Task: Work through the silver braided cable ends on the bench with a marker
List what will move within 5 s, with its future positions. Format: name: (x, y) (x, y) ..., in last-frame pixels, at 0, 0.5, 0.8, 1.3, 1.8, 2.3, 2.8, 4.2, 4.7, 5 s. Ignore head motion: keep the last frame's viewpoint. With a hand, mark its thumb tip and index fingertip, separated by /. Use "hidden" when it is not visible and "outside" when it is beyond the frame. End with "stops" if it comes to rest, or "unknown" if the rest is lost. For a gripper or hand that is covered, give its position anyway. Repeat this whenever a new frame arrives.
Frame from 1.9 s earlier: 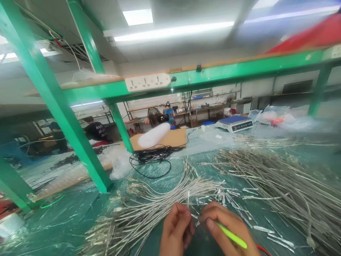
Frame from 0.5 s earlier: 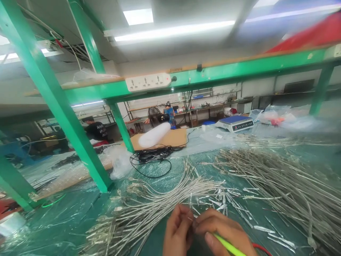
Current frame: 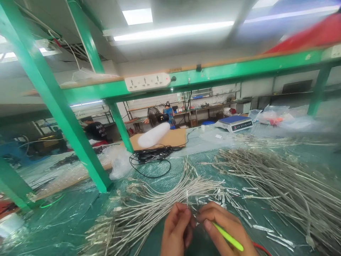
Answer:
neon green marker-like tool: (226, 235) (223, 232) (227, 235) (224, 230) (229, 240) (228, 227) (228, 240) (229, 228) stops
right hand: (207, 223)/(197, 228) (206, 220)/(197, 223) (208, 220)/(198, 223) (208, 215)/(200, 216) (209, 228)/(199, 229) (212, 213)/(203, 209) (208, 227)/(200, 229) (208, 220)/(202, 223) (208, 218)/(202, 225) (209, 218)/(206, 234)

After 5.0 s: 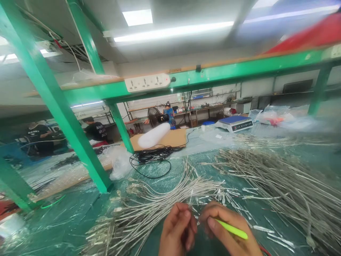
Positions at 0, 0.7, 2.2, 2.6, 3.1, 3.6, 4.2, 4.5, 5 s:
neon green marker-like tool: (230, 228) (233, 227) (231, 230) (225, 231) (229, 229) (228, 234) (229, 227) (227, 231) (231, 233)
right hand: (209, 218)/(206, 234) (211, 215)/(206, 228) (210, 218)/(203, 230) (205, 222)/(196, 223) (210, 218)/(202, 226) (206, 226)/(198, 234) (209, 215)/(200, 215) (207, 223)/(201, 235) (209, 220)/(202, 230)

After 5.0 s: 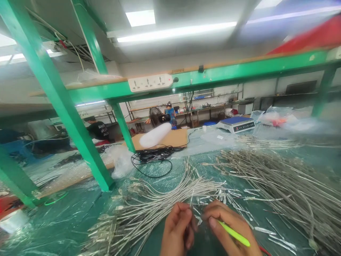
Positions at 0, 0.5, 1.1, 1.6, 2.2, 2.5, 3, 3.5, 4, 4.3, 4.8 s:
neon green marker-like tool: (232, 233) (227, 246) (226, 232) (225, 243) (225, 218) (230, 236) (225, 235) (221, 218) (228, 241) stops
left hand: (190, 208)/(191, 212) (191, 209)/(190, 212) (189, 208)/(190, 211) (190, 209)/(190, 212) (189, 208)/(191, 211) (188, 207)/(189, 209) (189, 208)/(191, 210) (185, 204)/(189, 205) (186, 205)/(190, 211) stops
right hand: (211, 219)/(204, 229) (203, 242)/(191, 240) (208, 219)/(199, 218) (203, 234)/(193, 234) (210, 209)/(204, 203) (210, 222)/(202, 220) (208, 222)/(198, 221) (208, 210)/(203, 215) (207, 227)/(199, 228) stops

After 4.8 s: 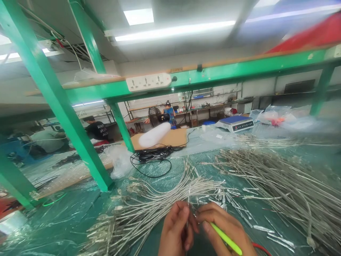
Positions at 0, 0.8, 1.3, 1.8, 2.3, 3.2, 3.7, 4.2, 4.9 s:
neon green marker-like tool: (225, 238) (225, 239) (224, 239) (227, 234) (224, 240) (229, 235) (223, 230) (224, 227) (248, 190)
silver braided cable: (188, 204) (188, 203) (189, 203) (189, 203) (189, 203) (189, 203) (191, 204) stops
left hand: (187, 206)/(191, 213) (188, 206)/(191, 212) (188, 206)/(191, 213) (188, 206)/(190, 214) (189, 205)/(191, 214) (188, 206)/(191, 214) (189, 207)/(193, 214) (193, 209)/(198, 218) (190, 207)/(193, 216)
right hand: (206, 227)/(198, 229) (205, 227)/(195, 228) (204, 226)/(195, 225) (208, 222)/(199, 224) (205, 229)/(195, 223) (210, 221)/(201, 221) (208, 217)/(200, 209) (211, 218)/(201, 208) (231, 185)/(227, 179)

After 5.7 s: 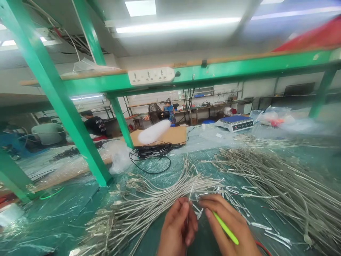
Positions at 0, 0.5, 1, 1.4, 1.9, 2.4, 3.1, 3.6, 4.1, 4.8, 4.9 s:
neon green marker-like tool: (225, 227) (230, 236) (220, 214) (231, 236) (231, 234) (231, 232) (232, 229) (234, 227) (235, 225) (233, 228) (236, 226)
right hand: (209, 215)/(199, 207) (210, 222)/(200, 216) (209, 206)/(202, 204) (210, 222)/(202, 224) (210, 221)/(201, 225) (210, 219)/(201, 225) (211, 217)/(203, 224) (212, 215)/(205, 224) (214, 212)/(206, 222) (210, 219)/(202, 229) (213, 214)/(205, 223)

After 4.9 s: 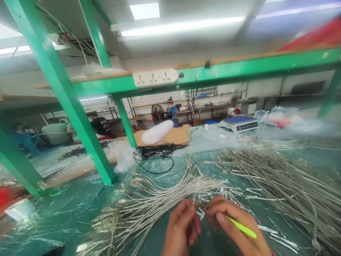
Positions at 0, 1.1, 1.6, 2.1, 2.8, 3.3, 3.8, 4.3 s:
neon green marker-like tool: (240, 226) (236, 230) (231, 231) (233, 235) (235, 233) (240, 224) (236, 222) (239, 216)
right hand: (217, 214)/(209, 223) (216, 218)/(208, 218) (213, 217)/(205, 219) (213, 222)/(203, 211) (217, 219)/(207, 212) (224, 210)/(215, 203) (222, 211)/(212, 204) (224, 204)/(216, 197)

